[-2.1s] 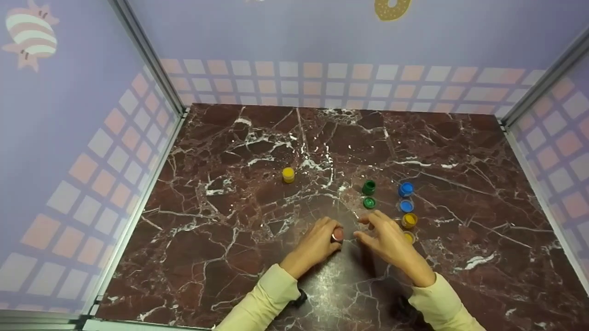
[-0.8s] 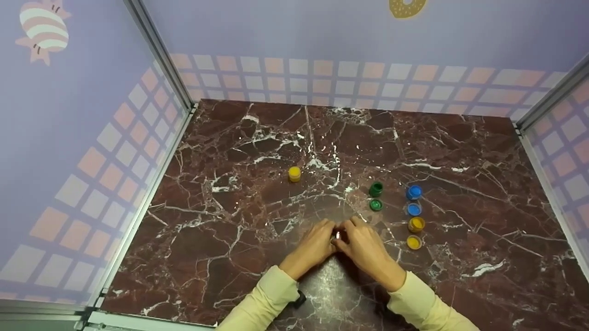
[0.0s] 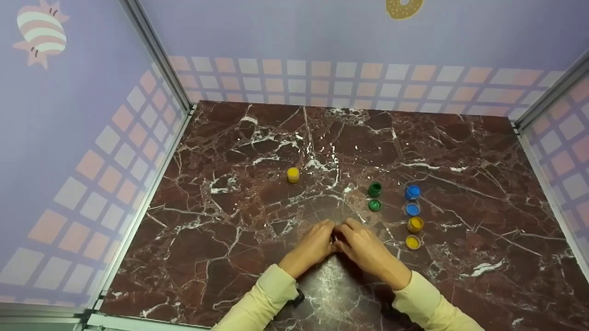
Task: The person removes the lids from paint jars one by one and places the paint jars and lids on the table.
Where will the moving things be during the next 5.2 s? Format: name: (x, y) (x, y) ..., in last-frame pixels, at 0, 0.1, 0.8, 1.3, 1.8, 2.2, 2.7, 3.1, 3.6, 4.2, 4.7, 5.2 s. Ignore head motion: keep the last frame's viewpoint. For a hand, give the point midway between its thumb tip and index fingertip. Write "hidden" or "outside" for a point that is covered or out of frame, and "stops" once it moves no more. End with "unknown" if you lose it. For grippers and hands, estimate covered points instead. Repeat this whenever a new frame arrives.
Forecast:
right hand: (333, 233) (333, 234) (335, 237) (332, 240) (341, 221) (336, 229) (335, 232) (333, 233) (332, 237) (331, 241) (338, 223) (335, 228)

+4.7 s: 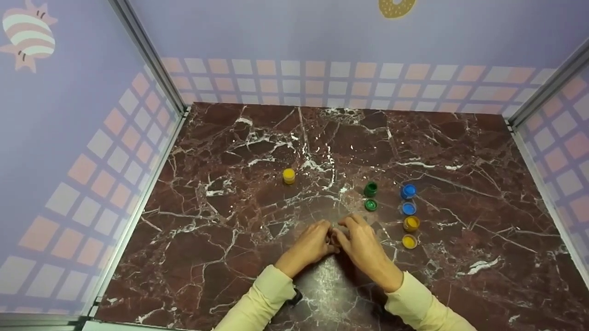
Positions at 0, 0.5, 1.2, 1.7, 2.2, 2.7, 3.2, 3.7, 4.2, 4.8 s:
right hand: (334, 224) (331, 229) (330, 234) (328, 238) (328, 242) (331, 230) (332, 224) (329, 232) (328, 237) (330, 242)

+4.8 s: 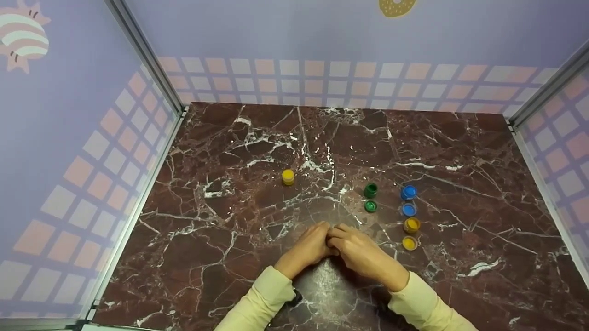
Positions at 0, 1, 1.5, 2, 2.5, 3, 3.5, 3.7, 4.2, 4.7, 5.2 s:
right hand: (330, 244) (338, 225) (338, 225) (331, 232) (329, 236) (330, 238) (328, 241) (331, 241) (332, 236) (332, 227) (332, 233)

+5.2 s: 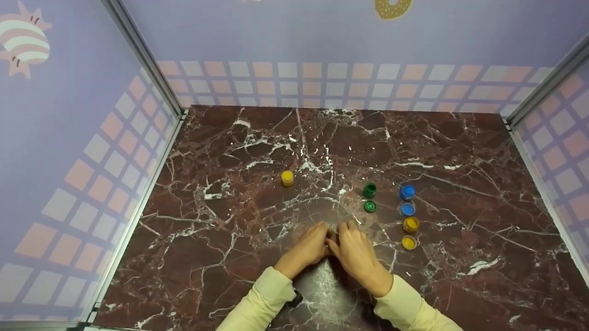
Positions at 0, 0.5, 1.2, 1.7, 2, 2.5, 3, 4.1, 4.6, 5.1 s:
red-brown paint jar: hidden hidden (330, 242) (331, 241) (334, 241) (337, 242) (338, 242) (357, 234) (367, 228) (372, 225)
red-brown paint jar lid: (331, 235) (331, 235) (333, 238) (339, 239) (343, 239) (350, 239) (355, 244) (371, 253) (375, 253) (377, 253)
left hand: (330, 240) (328, 240) (326, 240) (331, 242) (333, 241) (333, 241) (335, 241) (354, 233) (365, 226) (368, 224)
right hand: (331, 233) (331, 236) (331, 237) (333, 236) (337, 234) (347, 233) (354, 239) (369, 248) (371, 247) (375, 248)

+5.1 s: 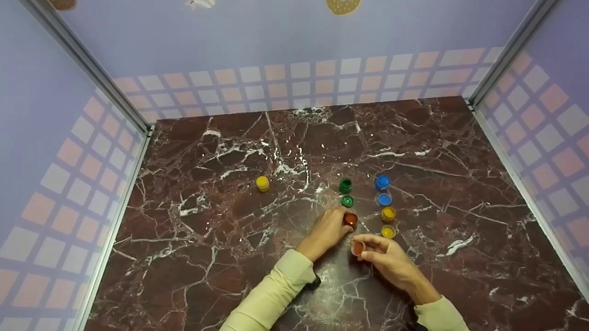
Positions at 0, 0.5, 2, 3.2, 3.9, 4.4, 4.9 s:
left hand: (347, 219) (347, 218) (324, 213) (254, 182) (263, 176) stops

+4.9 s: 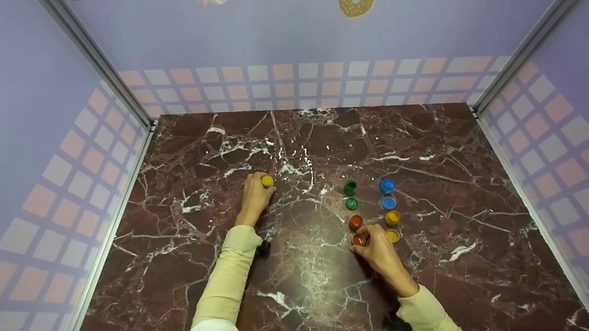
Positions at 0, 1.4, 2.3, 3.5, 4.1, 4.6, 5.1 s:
yellow paint jar with lid: (267, 182) (274, 192) (294, 219) (311, 243) stops
left hand: (268, 178) (275, 190) (296, 219) (311, 243) (310, 242) (308, 243) (305, 240)
right hand: (352, 239) (349, 239) (351, 236) (337, 230) (310, 232) (304, 235) (303, 238)

